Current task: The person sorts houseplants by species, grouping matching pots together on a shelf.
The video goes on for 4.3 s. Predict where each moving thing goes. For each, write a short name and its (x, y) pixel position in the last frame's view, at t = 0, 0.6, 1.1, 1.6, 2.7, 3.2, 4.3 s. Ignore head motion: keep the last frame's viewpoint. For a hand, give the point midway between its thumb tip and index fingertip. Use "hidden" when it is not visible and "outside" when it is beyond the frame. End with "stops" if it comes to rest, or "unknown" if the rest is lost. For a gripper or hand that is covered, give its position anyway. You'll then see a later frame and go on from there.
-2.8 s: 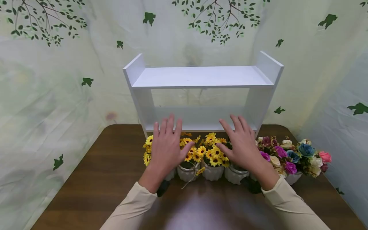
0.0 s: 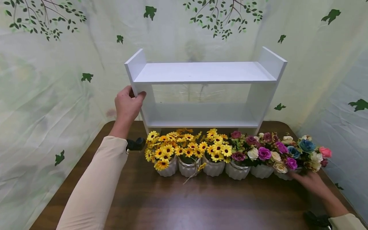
white pot of blue, cream and pink roses: (302, 157) (303, 158) (326, 163) (343, 139) (300, 93) (255, 63) (180, 41)
right hand: (285, 168) (290, 163) (310, 159) (340, 138) (278, 97) (238, 71) (170, 48)

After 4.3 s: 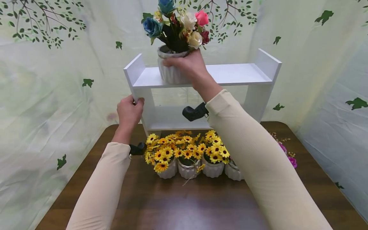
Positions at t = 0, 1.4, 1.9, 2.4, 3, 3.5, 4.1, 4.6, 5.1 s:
white pot of blue, cream and pink roses: (175, 45) (150, 48) (147, 47) stops
white pot of magenta and cream roses: (284, 153) (284, 153) (284, 153) (284, 153) (284, 153) (274, 154) (276, 155) (299, 146) (318, 128)
right hand: (166, 52) (154, 68) (173, 81) (253, 197) (272, 167) (256, 161) (255, 161) (286, 148) (312, 130)

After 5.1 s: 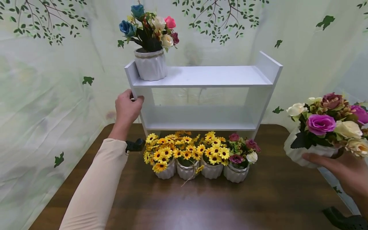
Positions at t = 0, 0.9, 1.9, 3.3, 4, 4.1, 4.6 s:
white pot of magenta and cream roses: (320, 133) (283, 75) (211, 57) (199, 43) (196, 45) stops
right hand: (311, 134) (264, 87) (200, 70) (193, 54) (191, 58) (191, 58) (206, 86)

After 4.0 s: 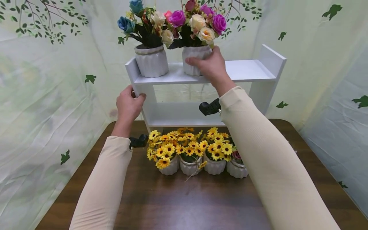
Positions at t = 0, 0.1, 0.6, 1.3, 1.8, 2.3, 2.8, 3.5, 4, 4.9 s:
white pot of burgundy and cream roses: (236, 160) (236, 160) (236, 160) (236, 160) (236, 160) (243, 156) (242, 155) (243, 154) (243, 155) (253, 156)
right hand: (192, 53) (192, 53) (207, 82) (247, 179) (244, 161) (237, 158) (235, 158) (235, 157) (234, 156) (245, 157)

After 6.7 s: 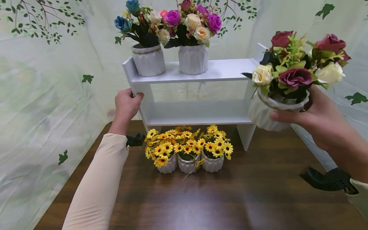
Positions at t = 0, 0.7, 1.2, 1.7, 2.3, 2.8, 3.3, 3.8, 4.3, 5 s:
white pot of burgundy and cream roses: (287, 84) (262, 33) (252, 30) (245, 31) (239, 36) stops
right hand: (272, 94) (256, 49) (245, 40) (235, 40) (233, 45) (233, 44) (233, 44) (240, 59) (243, 130) (226, 160)

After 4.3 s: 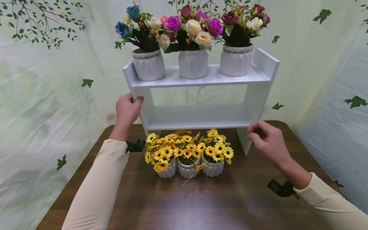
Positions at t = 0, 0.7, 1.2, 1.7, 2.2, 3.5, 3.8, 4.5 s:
white pot of yellow daisies: (214, 154) (214, 154) (214, 154) (213, 153) (213, 153) (224, 152) (229, 141) (196, 112)
right hand: (243, 133) (227, 163) (213, 161) (208, 160) (206, 158) (218, 156) (223, 148) (189, 118)

